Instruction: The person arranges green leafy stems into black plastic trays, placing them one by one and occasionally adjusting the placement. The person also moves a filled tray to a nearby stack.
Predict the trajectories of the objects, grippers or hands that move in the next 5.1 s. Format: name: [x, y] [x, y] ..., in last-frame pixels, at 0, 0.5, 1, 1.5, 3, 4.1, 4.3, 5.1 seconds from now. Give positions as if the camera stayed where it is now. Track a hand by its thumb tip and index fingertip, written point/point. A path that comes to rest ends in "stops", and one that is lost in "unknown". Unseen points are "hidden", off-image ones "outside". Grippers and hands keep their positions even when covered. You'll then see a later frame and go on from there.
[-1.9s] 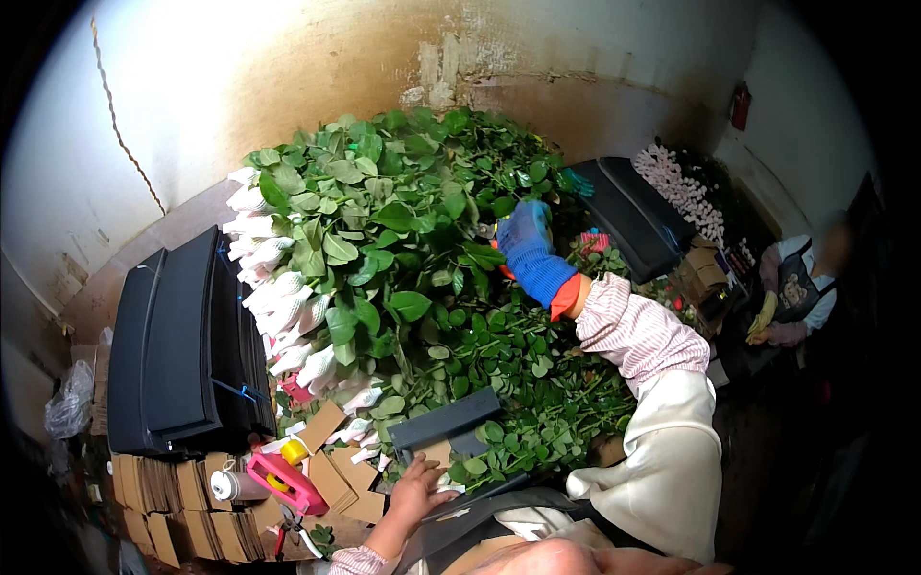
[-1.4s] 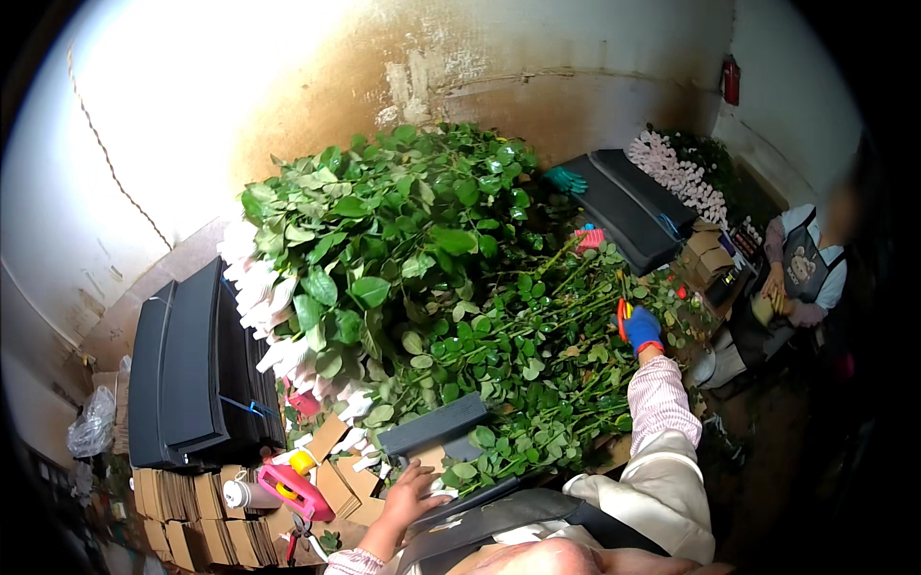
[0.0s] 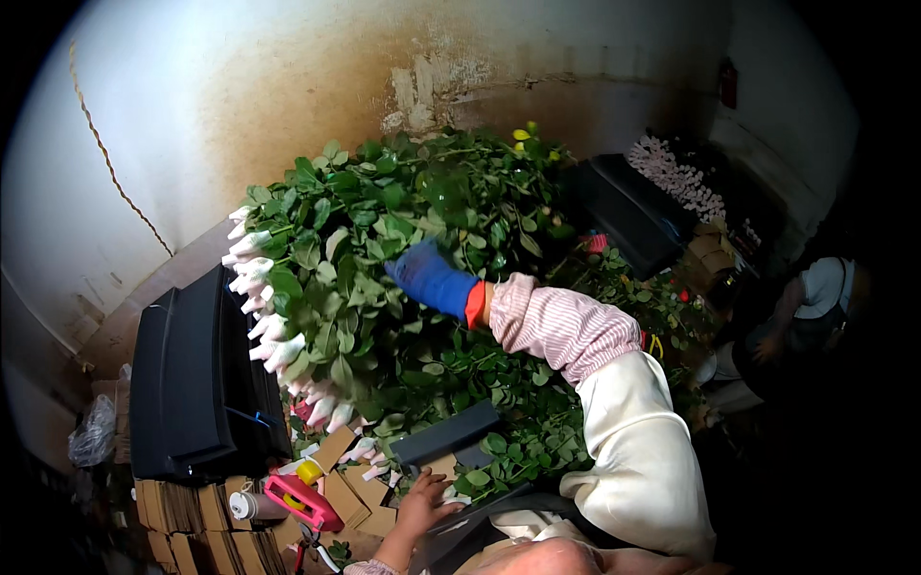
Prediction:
bunch of leafy roses: [367, 280] [418, 384] [397, 373] [397, 373] hidden hidden hidden hidden
leafy rose stem with netted bud: hidden hidden hidden [440, 387] [413, 373] [410, 433] stops
leafy rose stem with netted bud: hidden hidden hidden hidden hidden [367, 312] [348, 369] [390, 412]
left hand: [461, 507]/[451, 483] [458, 506]/[447, 482] [458, 506]/[447, 481] [455, 497]/[450, 481] [452, 493]/[450, 481] [451, 494]/[440, 474] [451, 492]/[441, 474] [447, 482]/[435, 464]
right hand: [403, 272]/[395, 267] [472, 406]/[460, 392] [463, 367]/[429, 342] [483, 383]/[467, 357] [485, 311]/[469, 301] [419, 300]/[413, 288] [410, 342]/[396, 331] [491, 335]/[490, 323]

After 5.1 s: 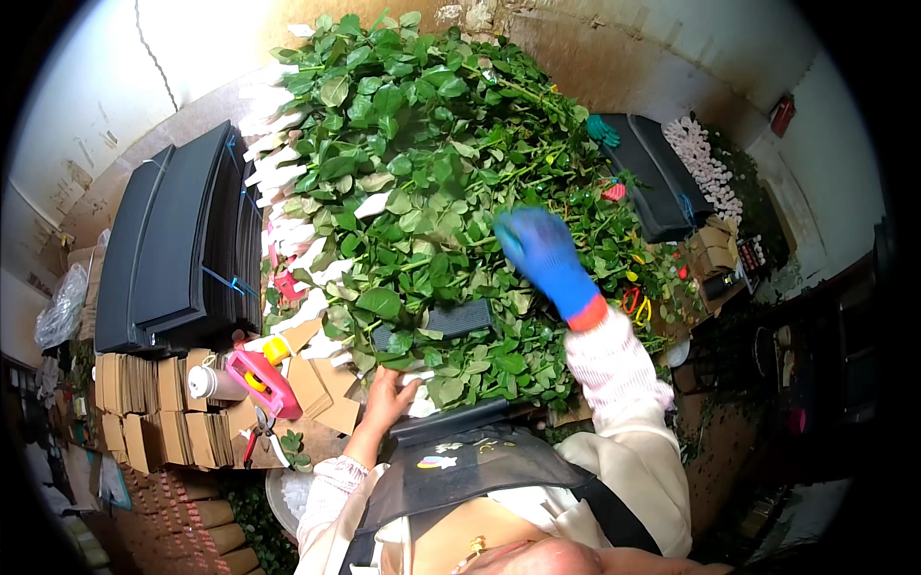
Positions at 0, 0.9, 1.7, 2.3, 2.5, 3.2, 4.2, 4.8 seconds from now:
leafy rose stem with netted bud: [446, 208] [440, 139] [434, 171] stops
white foam bud nets: hidden hidden [420, 373] [420, 373] [415, 366] [375, 374] [395, 396] [396, 422]
small bunch of pink roses: [482, 374] [482, 374] [482, 374] [445, 375] [447, 375] [450, 376] [443, 382] [433, 385]
left hand: [419, 383]/[411, 361] [406, 379]/[400, 365] [425, 378]/[411, 367] [415, 358]/[412, 357] [400, 365]/[400, 367] [372, 370]/[376, 377] [392, 390]/[389, 402] [413, 402]/[411, 408]
right hand: [508, 236]/[509, 224] [591, 158]/[576, 138] [453, 373]/[451, 352] [443, 353]/[449, 345] [446, 354]/[453, 345] [448, 360]/[452, 343] [454, 377]/[444, 350] [448, 403]/[449, 392]

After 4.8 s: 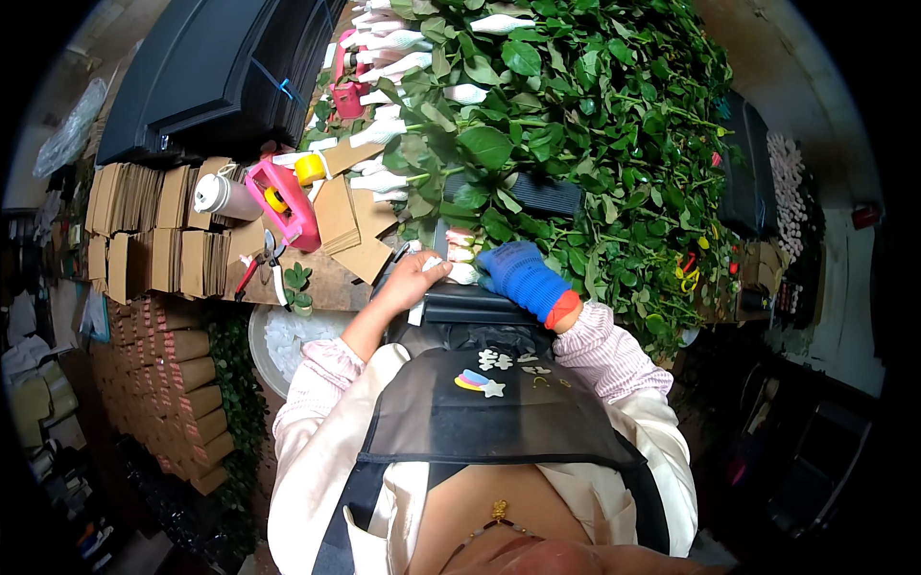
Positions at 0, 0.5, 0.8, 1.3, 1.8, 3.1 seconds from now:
white foam bud nets: [423, 285] [294, 324] hidden hidden hidden hidden
small bunch of pink roses: [476, 256] [477, 256] [477, 252] [474, 258] [477, 262] [463, 274]
left hand: [449, 267]/[442, 274] [349, 339]/[335, 332] [463, 278]/[435, 228] [469, 278]/[454, 229] [467, 265]/[460, 232] [448, 239]/[449, 226]
right hand: [484, 281]/[488, 268] [474, 277]/[474, 271] [479, 284]/[483, 269] [478, 272]/[481, 257] [487, 250]/[488, 244] [472, 237]/[466, 227]

